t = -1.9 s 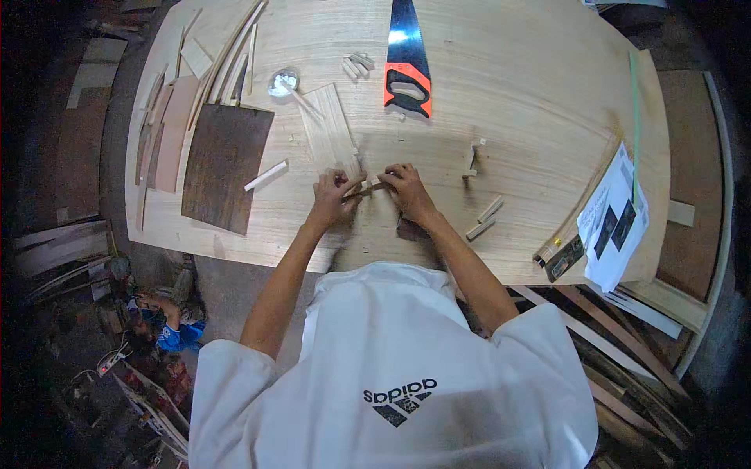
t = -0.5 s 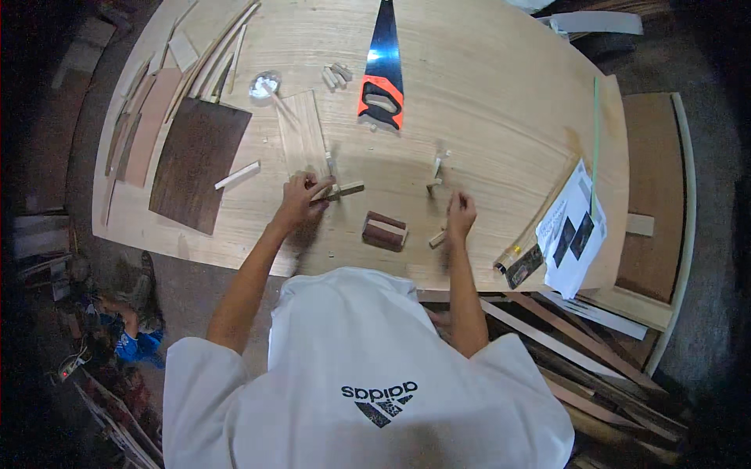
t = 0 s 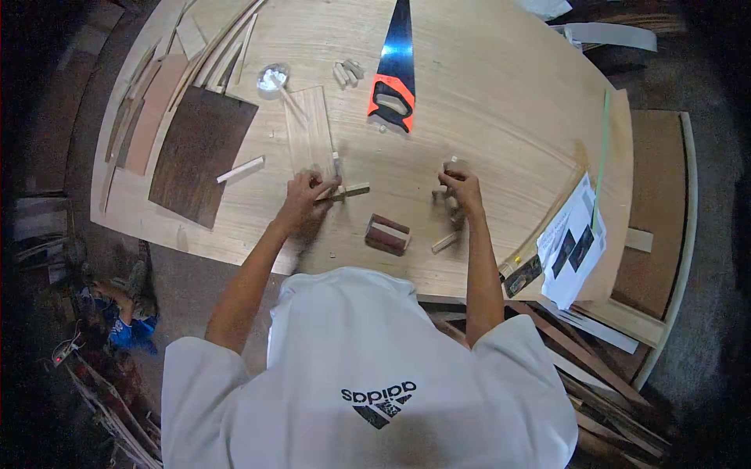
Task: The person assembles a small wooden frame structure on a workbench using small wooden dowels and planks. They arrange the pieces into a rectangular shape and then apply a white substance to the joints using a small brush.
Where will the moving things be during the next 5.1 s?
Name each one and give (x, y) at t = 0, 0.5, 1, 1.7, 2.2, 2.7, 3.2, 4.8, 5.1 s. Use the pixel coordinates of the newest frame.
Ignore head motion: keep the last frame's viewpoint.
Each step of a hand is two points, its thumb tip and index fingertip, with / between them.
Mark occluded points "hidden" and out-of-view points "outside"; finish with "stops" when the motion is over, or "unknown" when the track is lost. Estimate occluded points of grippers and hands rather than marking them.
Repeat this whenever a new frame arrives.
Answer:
U-shaped wooden leg frame: (449, 177) (409, 166) (375, 168) (372, 166) (372, 167) (371, 168) (382, 164) (425, 166) (425, 166)
right hand: (442, 175)/(445, 174) (408, 168)/(410, 169) (377, 169)/(379, 167) (372, 173)/(377, 170) (373, 177)/(376, 174) (372, 177)/(378, 174) (382, 171)/(387, 167) (381, 208)/(373, 178) (385, 182)/(370, 157)

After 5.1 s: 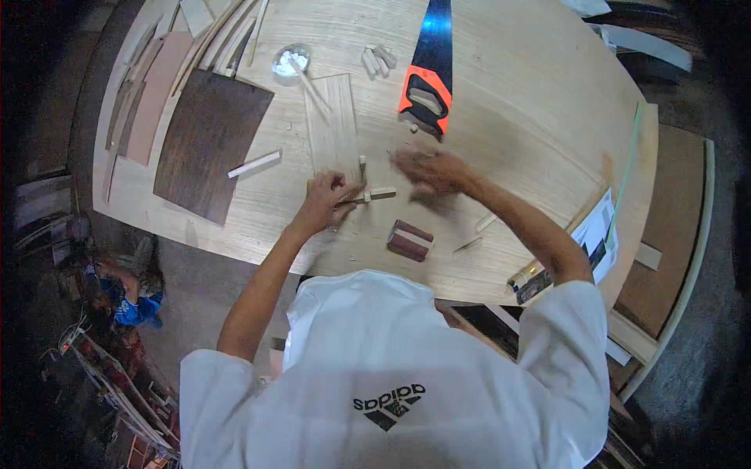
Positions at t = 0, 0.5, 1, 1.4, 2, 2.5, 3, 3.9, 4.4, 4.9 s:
U-shaped wooden leg frame: (456, 174) (456, 174) (457, 173) (413, 172) (407, 172) (402, 171) stops
right hand: (411, 184)/(397, 154) (470, 124)/(468, 110) (451, 167)/(463, 162) (412, 166)/(415, 164) (407, 169)/(408, 165) (402, 169)/(405, 164) (398, 169)/(402, 163) (398, 174)/(402, 171) stops

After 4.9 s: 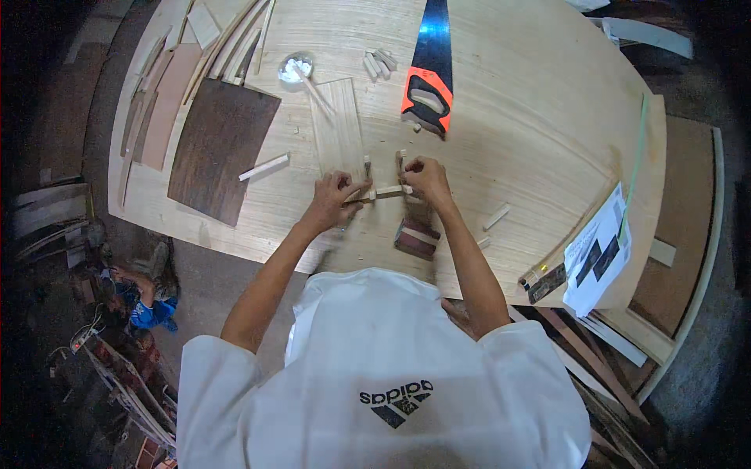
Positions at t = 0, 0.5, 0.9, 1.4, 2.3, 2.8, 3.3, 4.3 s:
short wooden stick: (387, 60) (387, 60) (387, 60) (402, 78) (379, 151) (379, 155) stops
left hand: (360, 207)/(369, 183) (359, 207)/(369, 182) (339, 185)/(343, 167) (324, 158)/(327, 148) (371, 178)/(351, 154) stops
right hand: (402, 175)/(408, 171) (402, 177)/(411, 175) (415, 97)/(419, 94) (397, 88)/(397, 80) (390, 146)/(380, 140) (388, 150)/(383, 146) (381, 152)/(379, 146) (379, 158)/(377, 152)

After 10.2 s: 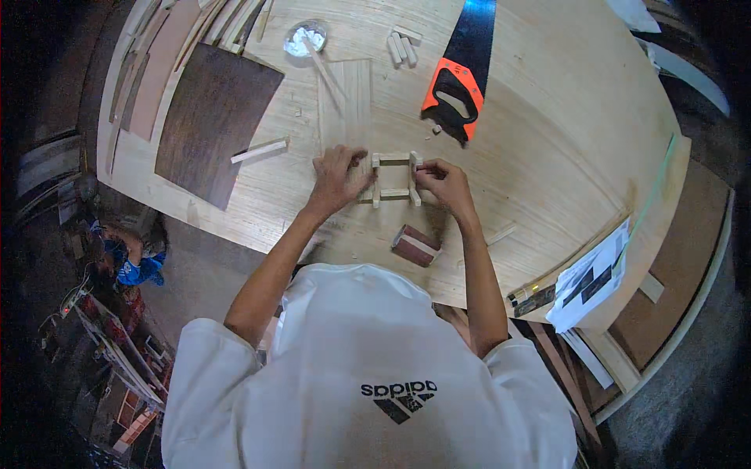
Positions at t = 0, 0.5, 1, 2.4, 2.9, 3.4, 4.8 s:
left hand: (372, 175)/(363, 152) (371, 174)/(363, 152) (359, 184)/(360, 173) (359, 199)/(369, 183) (365, 199)/(371, 181) (341, 190)/(338, 193) (333, 285)/(350, 280)
right hand: (419, 174)/(421, 169) (422, 171)/(424, 167) (428, 182)/(428, 177) (426, 182)/(425, 178) (437, 205)/(438, 207) (425, 232)/(429, 234) (347, 290)/(336, 271)

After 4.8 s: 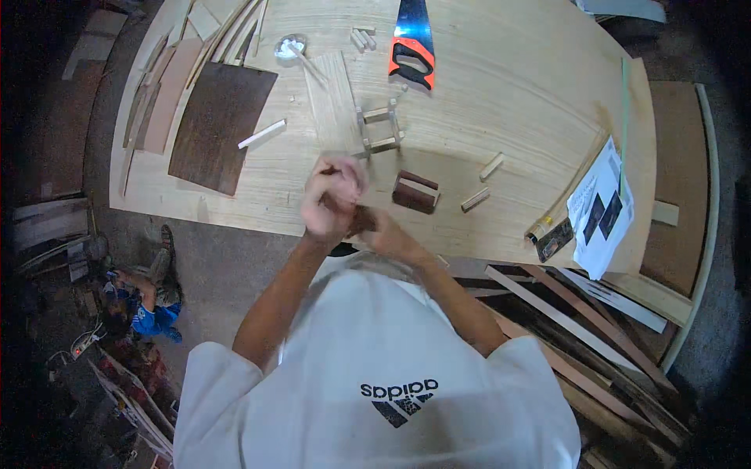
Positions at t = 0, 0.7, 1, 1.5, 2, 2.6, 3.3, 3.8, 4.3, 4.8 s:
short wooden stick: (357, 41) (357, 41) (357, 41) (359, 44) (351, 48) (365, 83) (373, 108) stops
short wooden stick: (361, 38) (361, 38) (361, 38) (363, 41) (359, 51) (394, 93) (398, 108) (398, 111) stops
left hand: (333, 180)/(349, 173) (268, 170)/(297, 184) (297, 107)/(290, 100) (297, 90)/(293, 88) (319, 82)/(317, 77) (348, 96)/(354, 102) (354, 119)/(348, 103) (368, 126)/(361, 106) stops
right hand: (354, 234)/(341, 215) (299, 256)/(290, 231) (326, 140)/(318, 133) (361, 52)/(370, 41) (353, 59)/(358, 44) (384, 89)/(379, 79) (389, 111)/(386, 104) (391, 115)/(384, 104) stops

